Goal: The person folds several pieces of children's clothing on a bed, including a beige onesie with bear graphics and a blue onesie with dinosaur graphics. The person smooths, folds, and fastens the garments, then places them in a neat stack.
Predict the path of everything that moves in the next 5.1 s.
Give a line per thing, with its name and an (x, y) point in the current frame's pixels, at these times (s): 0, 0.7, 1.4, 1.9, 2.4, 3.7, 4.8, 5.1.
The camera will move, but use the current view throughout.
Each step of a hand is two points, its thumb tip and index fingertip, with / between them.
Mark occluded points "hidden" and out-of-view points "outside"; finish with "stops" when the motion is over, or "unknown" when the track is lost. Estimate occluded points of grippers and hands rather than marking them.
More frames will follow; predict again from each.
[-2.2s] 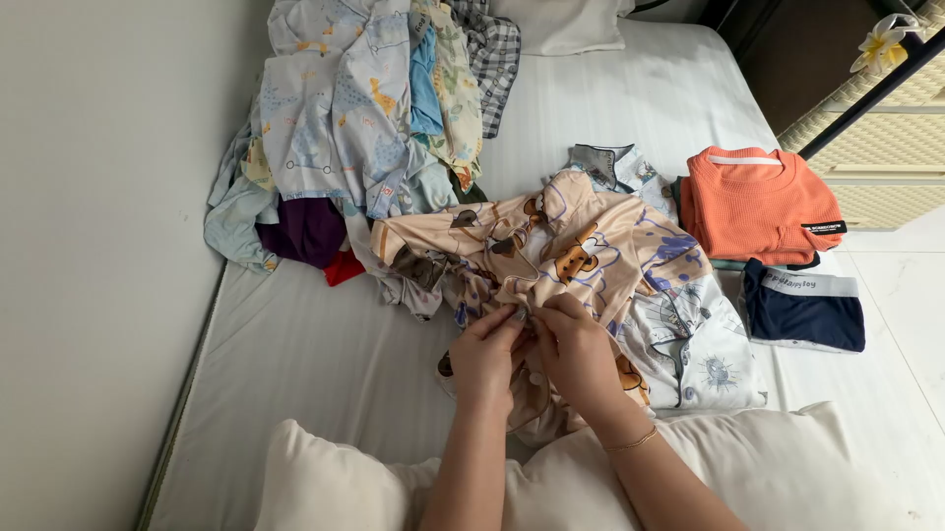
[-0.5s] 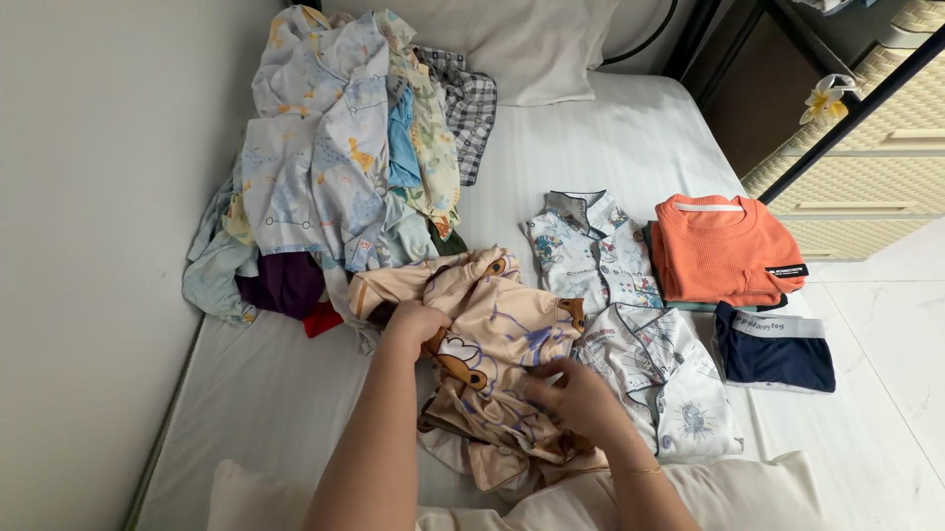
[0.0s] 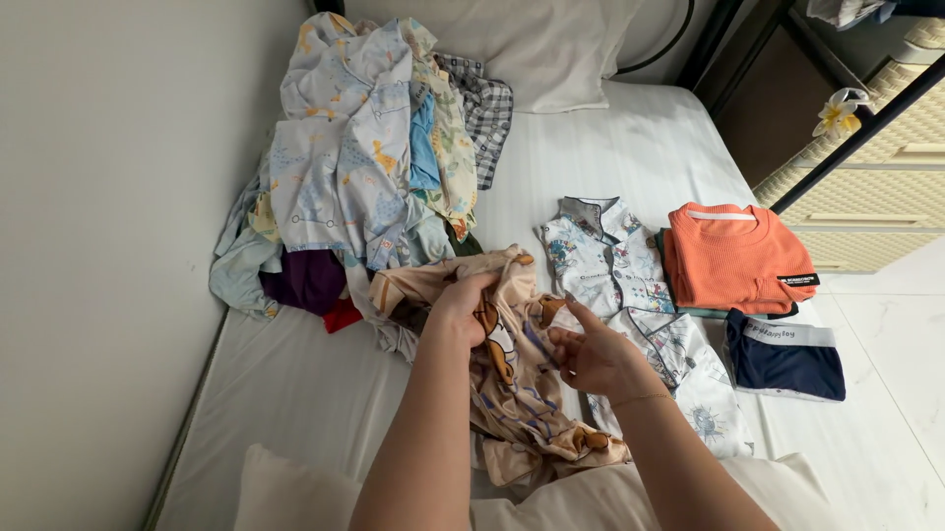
beige bear-print pajama top: (505, 354) (529, 227) (555, 233) (511, 285) (482, 313) (470, 290) (539, 327) (549, 263)
left hand: (497, 265)/(512, 265) (492, 101)/(511, 95) (443, 167)/(445, 153) (390, 262)/(362, 244) (531, 255)/(517, 269) (400, 203)/(414, 202) (326, 197)/(343, 192) (321, 132)/(341, 112)
right hand: (573, 306)/(559, 331) (728, 135)/(697, 143) (771, 221)/(772, 170) (652, 227)/(671, 205) (630, 206)/(603, 228) (637, 329)/(619, 321) (810, 276)/(787, 225) (792, 192)/(782, 181)

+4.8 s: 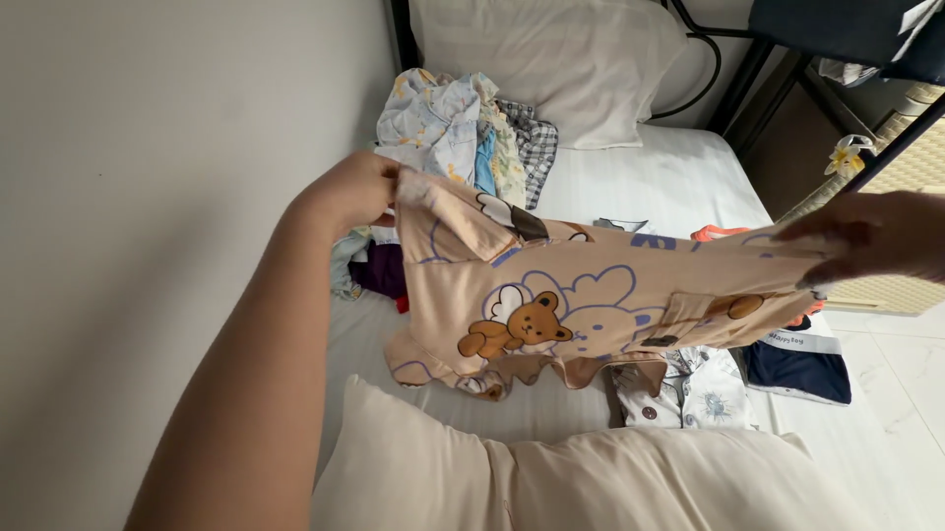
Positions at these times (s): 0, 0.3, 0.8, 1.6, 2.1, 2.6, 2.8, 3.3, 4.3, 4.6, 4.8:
beige bear-print pajama top: (569, 302) (579, 253) (610, 155) (594, 304) (591, 307) (587, 336) (587, 340) (593, 336) (599, 351) (596, 337) (597, 326)
left hand: (418, 189)/(429, 187) (419, 144)/(433, 131) (411, 124)/(418, 114) (467, 281)/(485, 290) (470, 299)/(470, 302) (468, 367)/(459, 364) (476, 367)/(460, 369) (486, 279)/(478, 280) (522, 261)/(516, 274) (522, 236)/(525, 236) (503, 225)/(513, 212)
right hand: (798, 275)/(783, 236) (784, 207)/(779, 200) (868, 173)/(858, 164) (768, 305)/(746, 306) (745, 324)/(738, 324) (735, 364)/(727, 372) (725, 370)/(720, 379) (727, 310)/(734, 309) (686, 270)/(679, 271) (694, 258)/(679, 257) (716, 246)/(692, 251)

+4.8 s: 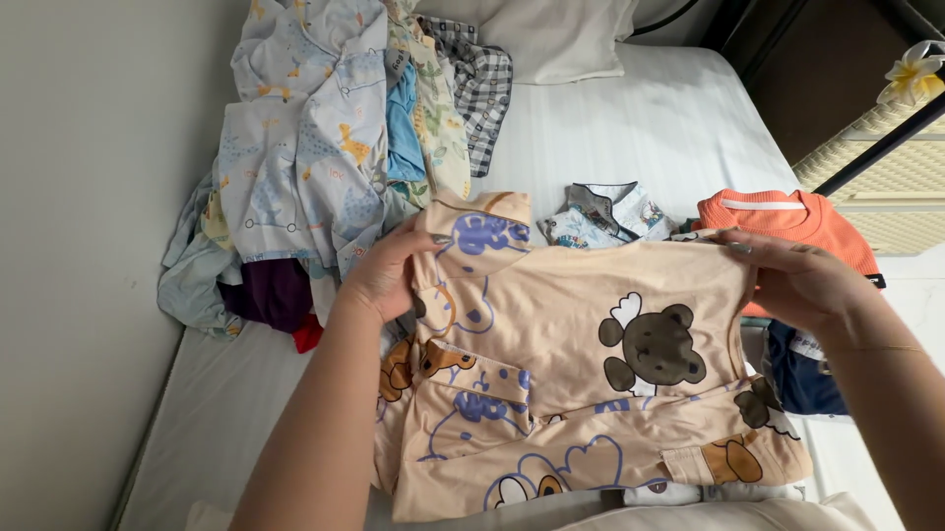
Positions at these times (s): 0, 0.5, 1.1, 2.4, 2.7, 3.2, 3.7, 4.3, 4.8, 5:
beige bear-print pajama top: (583, 369) (587, 363) (585, 363) (577, 379) (580, 408) (583, 410) (591, 407) (590, 402) (593, 393) (526, 389)
left hand: (435, 238)/(450, 214) (432, 231)/(441, 203) (416, 205)/(423, 187) (412, 295)/(433, 271) (423, 437)/(444, 432) (497, 358)/(499, 336) (468, 337)/(450, 342) (593, 425)/(584, 360) (578, 391)/(561, 331) (525, 335)/(581, 342)
right hand: (741, 236)/(704, 241) (783, 227)/(763, 213) (765, 224)/(741, 214) (800, 270)/(785, 266) (795, 364)/(773, 352) (718, 329)/(700, 296) (741, 336)/(731, 317) (744, 360)/(732, 348) (750, 329)/(729, 323) (661, 328)/(654, 299)

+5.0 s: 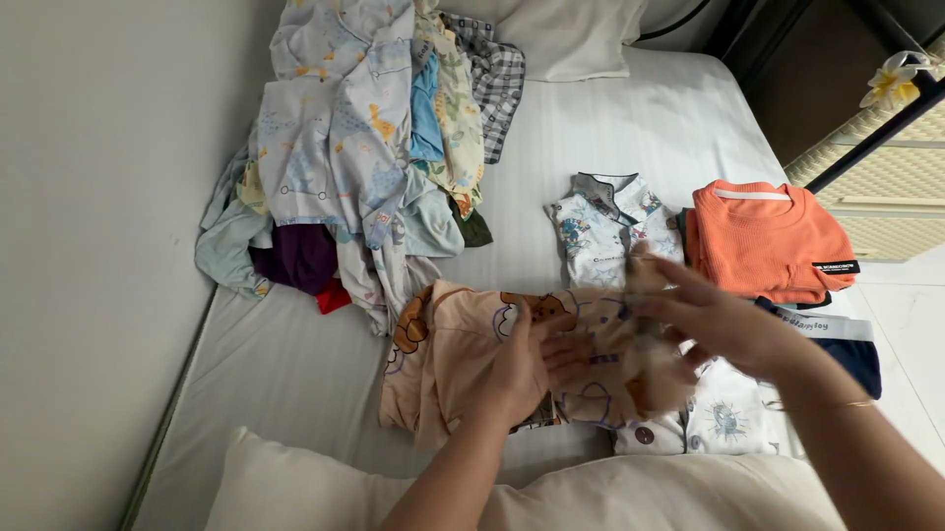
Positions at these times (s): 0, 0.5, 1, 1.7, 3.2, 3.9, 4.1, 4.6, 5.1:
beige bear-print pajama top: (524, 354) (505, 353) (505, 364) (504, 365) (479, 361) (484, 355) (516, 285) (501, 329) (520, 333)
left hand: (525, 303)/(576, 315) (544, 324)/(579, 320) (575, 355)/(585, 361) (533, 337)/(527, 327) (459, 345)/(437, 345) (434, 352)/(406, 341) (426, 332)/(428, 322) (437, 333)/(439, 333) (466, 308)/(463, 311)
right hand: (649, 299)/(644, 277) (604, 345)/(602, 288) (612, 354)/(576, 321) (620, 336)/(642, 304) (541, 316)/(523, 343) (501, 329)/(499, 321) (530, 289)/(539, 259) (512, 369)/(515, 348) (568, 331)/(577, 323)

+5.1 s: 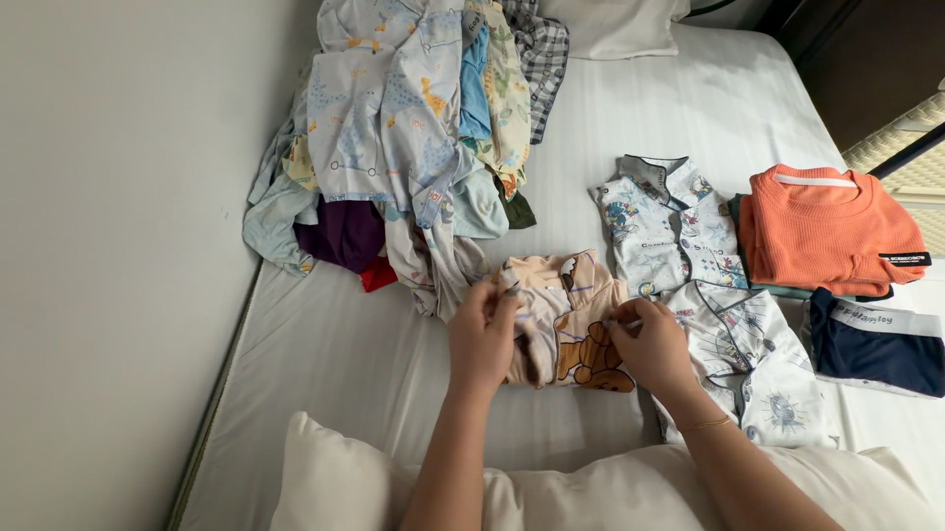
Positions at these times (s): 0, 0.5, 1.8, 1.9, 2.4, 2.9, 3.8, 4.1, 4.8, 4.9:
beige bear-print pajama top: (564, 324) (550, 331) (556, 317) (554, 320) (552, 326) (553, 340) (658, 216) (656, 209) (655, 183) (656, 177)
light blue cartoon-print collared shirt: (669, 226) (669, 226) (669, 226) (669, 226) (669, 226) (669, 226) (669, 226) (669, 226) (651, 224) (648, 218)
left hand: (514, 297)/(509, 299) (492, 318)/(479, 318) (487, 306)/(485, 310) (484, 304)/(482, 300) (514, 312)/(478, 325) (503, 321)/(457, 331) (631, 239)/(608, 200) (623, 245)/(582, 227) (620, 216)/(603, 212) (620, 209)/(603, 206)
right hand: (612, 324)/(620, 316) (533, 280)/(540, 267) (532, 330)/(545, 324) (536, 319)/(541, 312) (615, 305)/(648, 296) (598, 340)/(594, 317) (722, 242)/(719, 203) (666, 287)/(649, 214) (651, 246)/(635, 194) (650, 237)/(635, 187)

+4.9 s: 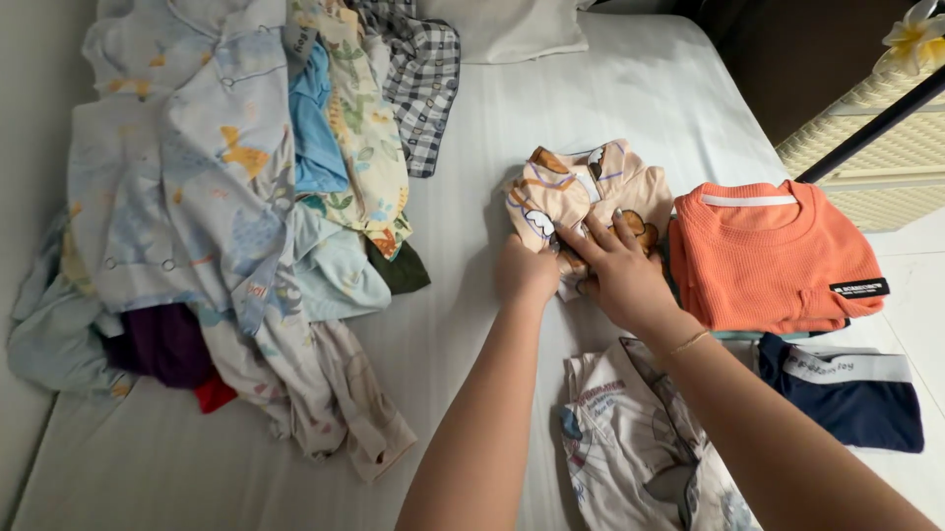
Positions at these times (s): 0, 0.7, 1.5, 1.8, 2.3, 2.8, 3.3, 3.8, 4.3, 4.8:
beige bear-print pajama top: (589, 204) (596, 180) (596, 185) (610, 200) stops
light blue cartoon-print collared shirt: (573, 286) (630, 268) (654, 244) (668, 253) (668, 253) (668, 253) (668, 253) (668, 253) hidden hidden
folded stack with orange shirt on top: (774, 255) (774, 255) (734, 213) (765, 196) (765, 178) (734, 179) (801, 204) stops
white printed pajama shirt with dark piping: (650, 445) (650, 445) (650, 445) (650, 445) (650, 445) (650, 445) (650, 445) (663, 446) (669, 358) (695, 374)
navy boxer briefs with gray waistband: (846, 394) (846, 394) (846, 394) (846, 394) (846, 394) (846, 394) (846, 394) (791, 361) (736, 304) (827, 317)
left hand: (549, 250)/(530, 244) (603, 236)/(577, 193) (613, 252)/(625, 218) (607, 248)/(622, 216) (613, 261)/(612, 211) (611, 262)/(612, 214) (671, 327)/(643, 289) (660, 404)/(649, 353) (667, 320)/(638, 259) (640, 302)/(622, 244)
right hand: (585, 288)/(561, 228) (738, 310)/(776, 218) (715, 239)/(695, 183) (731, 226)/(734, 156) (791, 189)/(791, 176) (695, 246)/(671, 190) (801, 362)/(768, 304) (806, 363)/(777, 315) (730, 283)/(751, 225) (722, 270)/(733, 239)

